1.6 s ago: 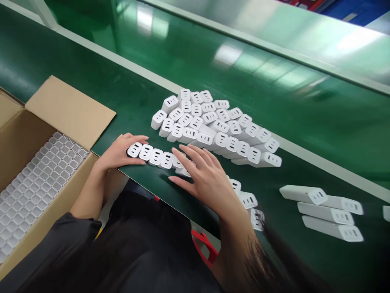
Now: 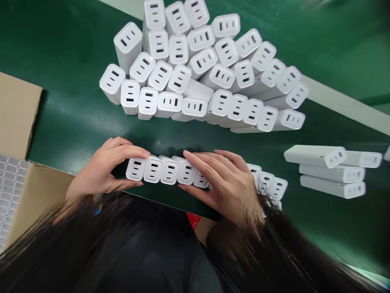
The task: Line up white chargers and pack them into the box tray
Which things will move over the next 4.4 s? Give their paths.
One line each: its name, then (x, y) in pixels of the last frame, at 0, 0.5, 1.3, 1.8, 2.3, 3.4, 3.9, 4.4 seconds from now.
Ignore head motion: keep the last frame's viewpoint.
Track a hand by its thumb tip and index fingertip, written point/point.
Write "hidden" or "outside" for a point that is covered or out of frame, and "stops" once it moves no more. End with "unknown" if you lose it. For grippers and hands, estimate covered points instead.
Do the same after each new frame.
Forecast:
white charger: (169, 172) (169, 172) (362, 238) (382, 232) stops
bunch of white chargers: (149, 169) (146, 168) (140, 166) (153, 180) (183, 172) (184, 171) (189, 173) (181, 167)
white charger: (259, 201) (259, 201) (259, 201) (259, 201) hidden (299, 217) (288, 200) (281, 197)
white charger: (277, 188) (277, 188) (277, 188) (277, 188) (277, 188) (277, 188) (295, 206) (271, 192)
left hand: (144, 181)/(148, 157) (146, 182)/(148, 154) (141, 180)/(141, 154) (159, 183)/(177, 161) (191, 185)/(201, 146) (186, 179)/(197, 143) (189, 181)/(202, 145) (189, 178)/(183, 150)
right hand: (181, 178)/(182, 152) (177, 184)/(180, 154) (361, 240)/outside (303, 223)/outside (232, 190)/(248, 157) (296, 227)/(338, 204) (279, 215)/(322, 185) (284, 213)/(319, 184)

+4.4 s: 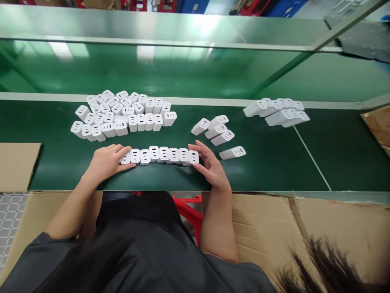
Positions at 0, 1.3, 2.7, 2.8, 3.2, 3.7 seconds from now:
bunch of white chargers: (127, 157) (36, 226) (37, 244) stops
left hand: (135, 162)/(130, 150) (2, 252)/(24, 224) (19, 276)/(29, 262) stops
right hand: (193, 163)/(196, 142) (54, 223)/(22, 217) (47, 206)/(50, 217) (48, 205)/(51, 217) (43, 210)/(49, 217) (50, 200)/(52, 216)

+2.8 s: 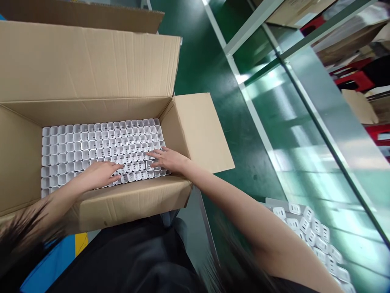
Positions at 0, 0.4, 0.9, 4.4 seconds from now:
open cardboard box of chargers: (101, 151) (101, 151) (101, 151) (128, 157)
left hand: (120, 175)/(121, 168) (121, 175)/(121, 168) (121, 176)/(121, 168) (32, 194)/(38, 195)
right hand: (163, 163)/(151, 166) (158, 158)/(150, 162) (166, 161)/(149, 163) (153, 185)/(156, 172)

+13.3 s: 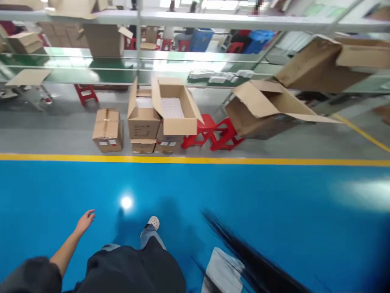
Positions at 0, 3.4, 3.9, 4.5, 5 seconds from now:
white foam sheet: hidden (209, 98) (203, 103) (193, 105) (183, 106)

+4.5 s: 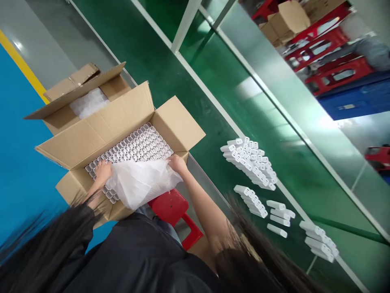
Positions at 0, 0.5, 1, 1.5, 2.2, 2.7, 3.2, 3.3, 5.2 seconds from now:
white foam sheet: (141, 179) (139, 164) (137, 166) (136, 166) (134, 162) (133, 162) (135, 160) (134, 159) (133, 157)
left hand: (119, 163)/(116, 158) (133, 179)/(134, 179) (102, 162)/(99, 161) (102, 168)/(98, 161) (118, 181)/(111, 169) (114, 179)/(109, 171) (119, 168)/(110, 157) (119, 169)/(109, 156) (135, 176)/(132, 165)
right hand: (165, 160)/(167, 159) (143, 141)/(140, 136) (152, 179)/(147, 171) (152, 152)/(151, 143) (146, 135)/(148, 130) (147, 139)/(146, 129) (161, 159)/(156, 148) (160, 159)/(155, 146) (144, 214)/(144, 201)

